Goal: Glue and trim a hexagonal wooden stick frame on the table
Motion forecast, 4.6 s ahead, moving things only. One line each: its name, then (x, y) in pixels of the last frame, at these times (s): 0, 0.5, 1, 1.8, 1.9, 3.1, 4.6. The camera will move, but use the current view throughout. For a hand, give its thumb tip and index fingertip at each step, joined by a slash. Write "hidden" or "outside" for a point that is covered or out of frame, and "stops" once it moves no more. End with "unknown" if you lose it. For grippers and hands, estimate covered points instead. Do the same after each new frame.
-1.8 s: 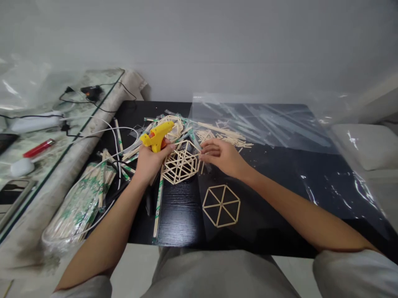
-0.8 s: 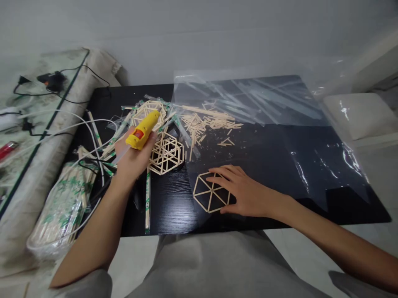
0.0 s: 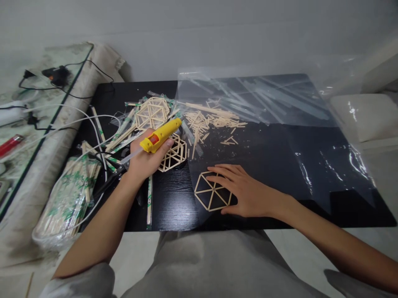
yellow hot glue gun: (160, 136) (151, 133) (169, 143) (168, 145) (167, 143) (168, 142) (173, 153)
six-spoke hexagonal wooden stick frame: (213, 190) (220, 171) (214, 170) (210, 186) (212, 184) (213, 174) (219, 164)
left hand: (171, 141)/(164, 143) (159, 136)/(166, 143) (192, 155)/(182, 152) (189, 163)/(182, 156) (189, 160)/(181, 154) (193, 155)/(181, 151) (182, 162)/(183, 159)
right hand: (221, 211)/(204, 178) (230, 195)/(212, 154) (222, 149)/(193, 159) (224, 213)/(196, 165) (226, 209)/(197, 167) (247, 177)/(189, 163) (251, 162)/(201, 155)

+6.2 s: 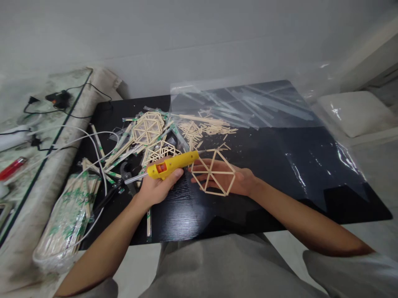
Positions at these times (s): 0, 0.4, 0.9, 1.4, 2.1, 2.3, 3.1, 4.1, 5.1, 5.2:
yellow hot glue gun: (172, 164) (172, 163) (171, 161) (169, 160) (149, 145) (156, 152) (154, 156) stops
six-spoke hexagonal wooden stick frame: (211, 172) (212, 171) (214, 168) (216, 167) (228, 166) (224, 169) (211, 184) (211, 195) stops
left hand: (180, 170)/(178, 174) (179, 168)/(176, 173) (180, 166)/(175, 172) (179, 165)/(173, 175) (149, 158)/(145, 152) (153, 164)/(151, 154) (201, 175)/(192, 183) (197, 197)/(192, 199) stops
right hand: (238, 174)/(195, 163) (239, 174)/(196, 161) (242, 171)/(197, 158) (243, 170)/(198, 156) (256, 196)/(213, 149) (247, 205)/(215, 162) (235, 191)/(202, 183) (224, 192)/(216, 182) stops

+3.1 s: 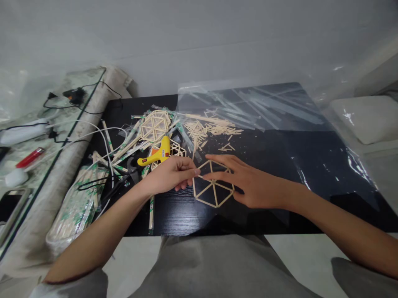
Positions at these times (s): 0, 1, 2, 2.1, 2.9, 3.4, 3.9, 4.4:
six-spoke hexagonal wooden stick frame: (213, 182) (213, 194) stops
left hand: (204, 172)/(195, 180) (199, 194)/(194, 196) (198, 196)/(195, 196) (199, 196)/(195, 196) (193, 193)/(191, 191) (196, 201)/(199, 191) (202, 207)/(203, 184) (204, 209)/(202, 190)
right hand: (237, 190)/(205, 180) (226, 191)/(219, 181) (225, 191)/(218, 181) (225, 191)/(218, 181) (224, 190)/(220, 181) (221, 203)/(212, 177) (219, 212)/(209, 180) (220, 211)/(210, 180)

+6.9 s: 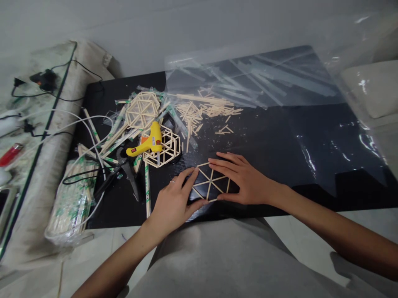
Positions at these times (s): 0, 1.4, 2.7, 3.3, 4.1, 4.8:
right hand: (218, 198)/(207, 165) (218, 197)/(207, 166) (219, 196)/(206, 182) stops

